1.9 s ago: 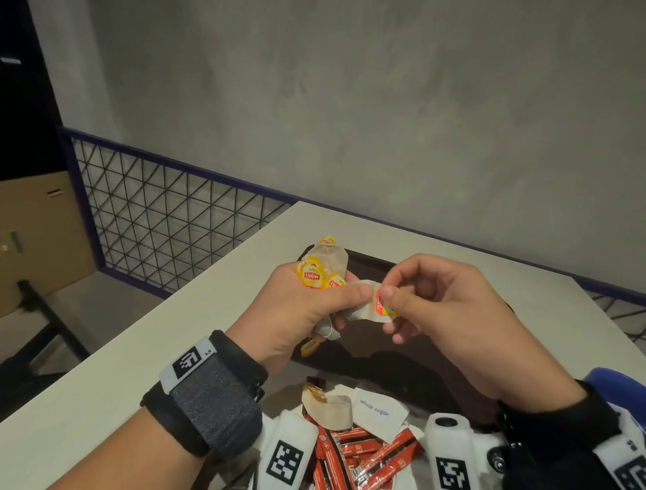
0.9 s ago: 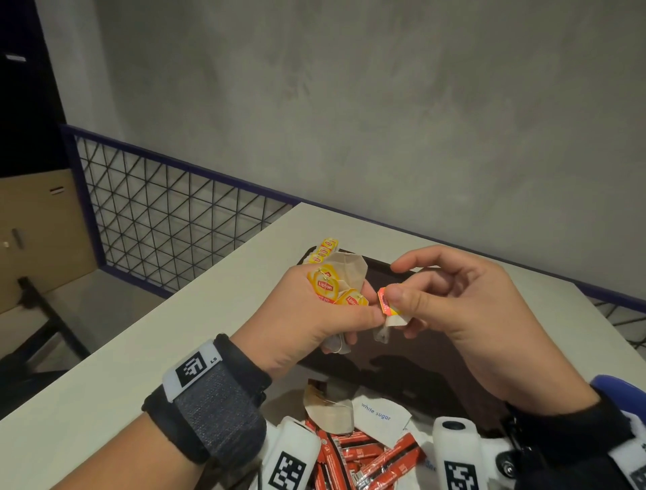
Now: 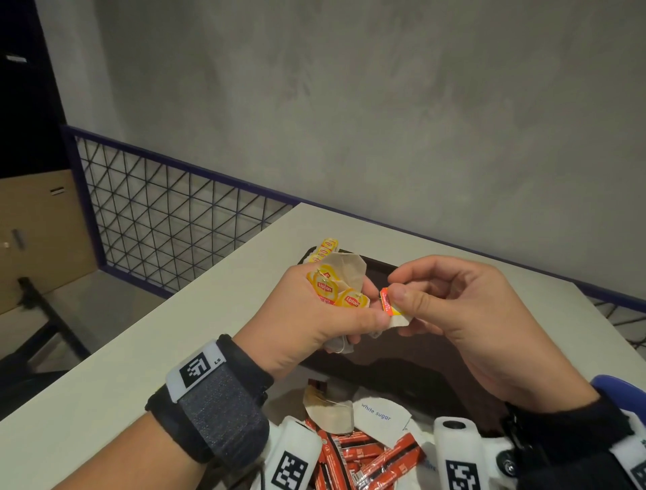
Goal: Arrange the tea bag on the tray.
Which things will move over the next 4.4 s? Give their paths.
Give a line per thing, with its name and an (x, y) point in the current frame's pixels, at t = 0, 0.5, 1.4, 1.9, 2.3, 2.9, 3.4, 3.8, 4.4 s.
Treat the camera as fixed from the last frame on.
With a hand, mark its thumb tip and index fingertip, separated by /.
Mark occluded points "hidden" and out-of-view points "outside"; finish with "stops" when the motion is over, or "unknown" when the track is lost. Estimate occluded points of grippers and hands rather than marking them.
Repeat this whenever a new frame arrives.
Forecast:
bunch of Lipton tea bags: (337, 286) (342, 290) (340, 290) (321, 268) (333, 281) (326, 273) (325, 270) (259, 247) (262, 253)
Lipton tea bag: (392, 309) (393, 316) (393, 326) (393, 314) (387, 323) (378, 300) (375, 290) (357, 224) (343, 256)
left hand: (389, 318)/(381, 298) (387, 323)/(379, 307) (387, 322)/(375, 315) (382, 287)/(368, 274) (387, 314)/(383, 287) (375, 297)/(365, 274) (374, 292)/(363, 271) (294, 228)/(295, 241) (290, 257)/(284, 241)
right hand: (396, 295)/(391, 285) (395, 303)/(389, 285) (384, 313)/(384, 295) (402, 301)/(402, 275) (392, 313)/(392, 286) (391, 290)/(381, 304) (386, 278)/(376, 293) (361, 223)/(368, 226) (347, 254)/(352, 251)

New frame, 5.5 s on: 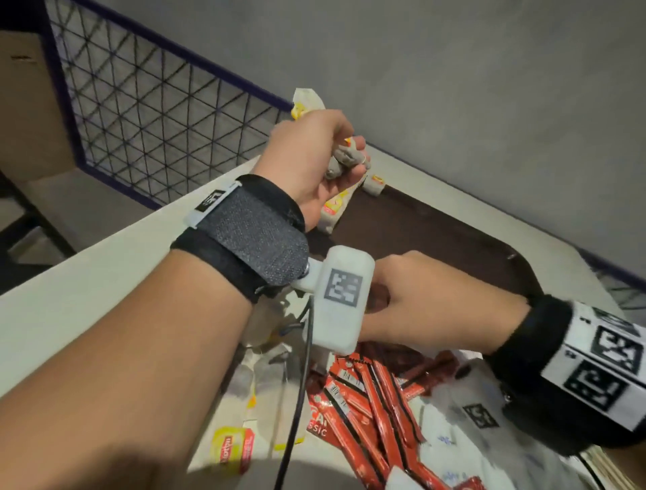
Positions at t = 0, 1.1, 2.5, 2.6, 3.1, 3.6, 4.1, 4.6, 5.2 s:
bunch of Lipton tea bags: (328, 136) (461, 198) (437, 180) (435, 180) (441, 193) (441, 191) (439, 183) (399, 165) (344, 175)
Lipton tea bag: hidden (535, 218) (528, 213) (529, 213) (536, 235) (534, 229) (537, 215) (528, 190) (379, 182)
left hand: (347, 138)/(357, 141) (537, 259)/(502, 212) (486, 199)/(483, 206) (494, 202)/(483, 210) (487, 212)/(486, 226) (503, 211)/(492, 215) (499, 206)/(489, 207) (450, 160)/(447, 178) (357, 157)/(362, 148)
right hand: (329, 326)/(370, 316) (499, 200)/(499, 204) (519, 209)/(520, 173) (529, 208)/(520, 179) (523, 210)/(516, 199) (510, 203)/(511, 193) (533, 194)/(505, 207) (524, 183)/(503, 193) (382, 187)/(387, 184)

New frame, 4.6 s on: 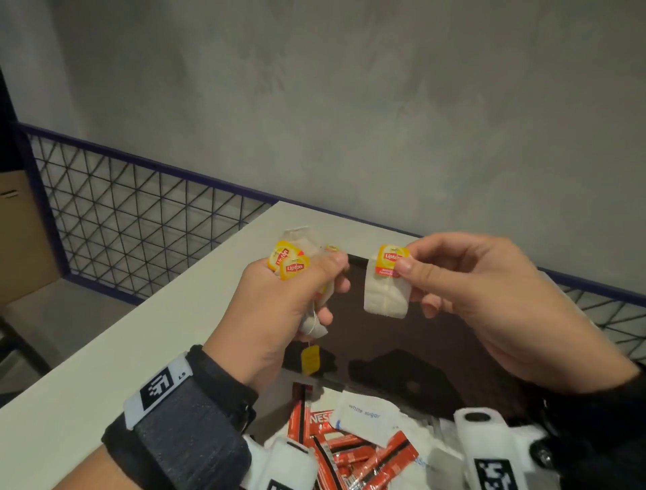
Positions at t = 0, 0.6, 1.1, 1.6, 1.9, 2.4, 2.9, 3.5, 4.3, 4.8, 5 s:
bunch of Lipton tea bags: (298, 265) (269, 270) (281, 278) (288, 258) (307, 265) (317, 282) (313, 280) (309, 276) (235, 256) (241, 260) (242, 258)
Lipton tea bag: (389, 283) (328, 257) (323, 255) hidden hidden hidden hidden hidden hidden hidden hidden
Lipton tea bag: hidden hidden hidden (333, 274) (352, 293) (374, 281) (373, 282) (369, 278) (322, 260) stops
left hand: (340, 253)/(346, 266) (277, 252)/(281, 243) (294, 263)/(292, 245) (326, 274)/(340, 271) (342, 287)/(352, 262) (370, 307)/(368, 279) (364, 307)/(359, 278) (360, 296)/(355, 274) (242, 227)/(245, 226) stops
right hand: (399, 267)/(394, 274) (333, 258)/(336, 254) (328, 254)/(334, 255) (332, 270)/(327, 279) (358, 285)/(348, 280) (385, 271)/(379, 270) (389, 261)/(376, 266) (377, 269)/(369, 283) (329, 266)/(332, 258) (318, 274)/(324, 266) (317, 274)/(322, 266)

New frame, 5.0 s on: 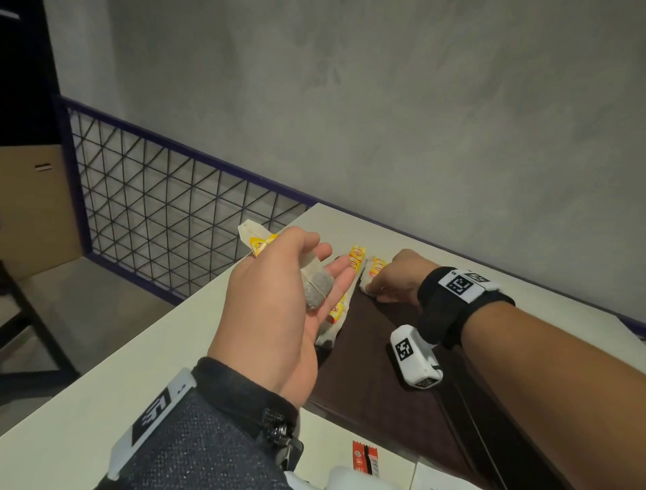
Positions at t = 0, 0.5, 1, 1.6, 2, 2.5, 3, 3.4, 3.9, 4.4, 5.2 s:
bunch of Lipton tea bags: (309, 276) (313, 280) (331, 272) (602, 314) (549, 336) (510, 310) (498, 312) (496, 315) (500, 317) (501, 318) (485, 307)
Lipton tea bag: hidden hidden hidden hidden (579, 364) (567, 339) (568, 345) (570, 350) (572, 353) (578, 354) (563, 339)
left hand: (316, 237)/(316, 237) (323, 241)/(324, 243) (342, 249)/(356, 241) (621, 316)/outside (611, 364)/(589, 325) (589, 336)/(543, 297) (571, 339)/(541, 316) (573, 339)/(545, 321) (583, 340)/(547, 322) (576, 333)/(566, 327) (557, 322)/(535, 311)
right hand: (369, 294)/(374, 284) (372, 289)/(378, 275) (389, 260)/(395, 257) outside/(634, 310) (620, 335)/(604, 358) (615, 328)/(614, 342) (616, 318)/(611, 330) (613, 319)/(610, 329) (626, 322)/(604, 321) (629, 338)/(612, 333) (599, 331)/(598, 336)

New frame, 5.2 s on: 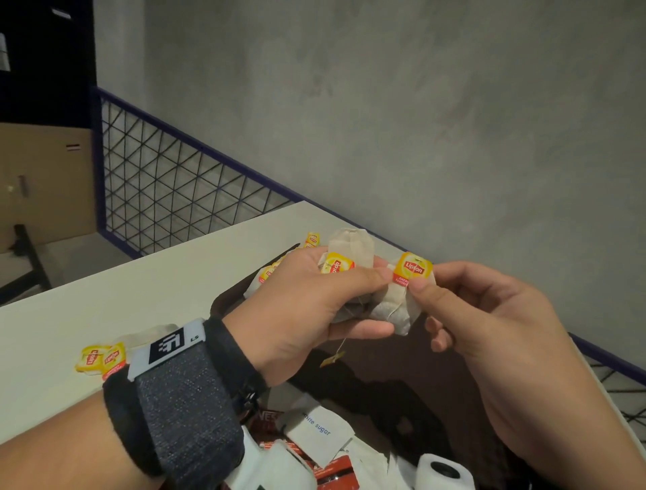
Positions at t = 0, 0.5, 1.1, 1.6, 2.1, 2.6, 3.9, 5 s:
bunch of Lipton tea bags: (346, 261) (239, 201) (219, 209) (241, 211) (361, 271) (363, 302) (347, 271) (339, 286)
Lipton tea bag: (404, 292) (338, 278) (324, 261) (330, 254) stops
Lipton tea bag: hidden hidden hidden hidden hidden (406, 294) (408, 303) (443, 268)
left hand: (389, 272)/(390, 271) (234, 170)/(266, 179) (211, 171)/(237, 181) (243, 197)/(252, 184) (376, 268)/(386, 267) (393, 284)/(414, 289) (391, 284)/(389, 275) (389, 283)/(379, 278)
right hand: (411, 279)/(405, 280) (344, 279)/(344, 276) (324, 267)/(327, 261) (338, 228)/(344, 231) (443, 273)/(422, 269) (418, 285)/(418, 296) (421, 292)/(411, 297) (468, 263)/(455, 258)

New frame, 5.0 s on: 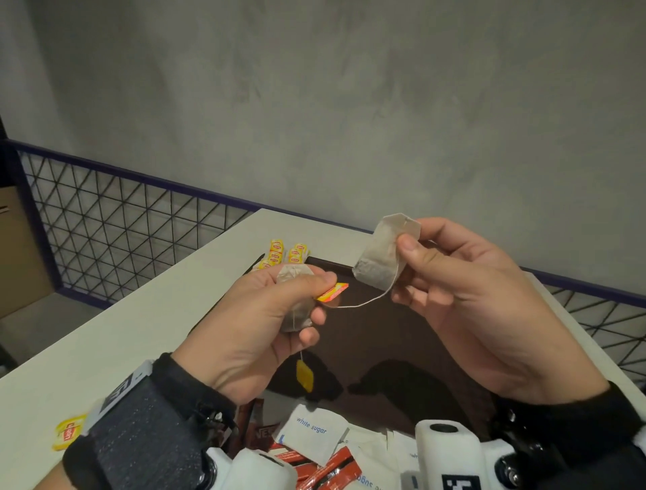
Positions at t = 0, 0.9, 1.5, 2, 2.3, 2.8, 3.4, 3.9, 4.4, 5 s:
bunch of Lipton tea bags: (296, 295) (288, 273) (289, 271) (304, 287) (309, 292) (308, 288) (306, 292) (305, 295) (305, 295) (309, 299)
Lipton tea bag: (385, 254) (342, 327) (342, 321) (346, 292) (349, 304) (355, 301) (358, 291) (357, 296) (361, 291) (364, 294)
left hand: (340, 280)/(332, 277) (344, 272)/(321, 277) (346, 267)/(323, 268) (356, 300)/(352, 290) (353, 306)/(355, 300) (357, 288)/(357, 291) (375, 308)/(354, 293) (354, 301)/(353, 310) (356, 298)/(357, 301) (357, 295)/(365, 299)
right hand: (404, 245)/(393, 241) (336, 305)/(336, 323) (346, 303)/(339, 309) (353, 279)/(347, 271) (357, 282)/(348, 269) (366, 274)/(370, 266) (366, 271)/(364, 263) (360, 281)/(361, 269) (366, 280)/(370, 262) (362, 277)/(372, 262)

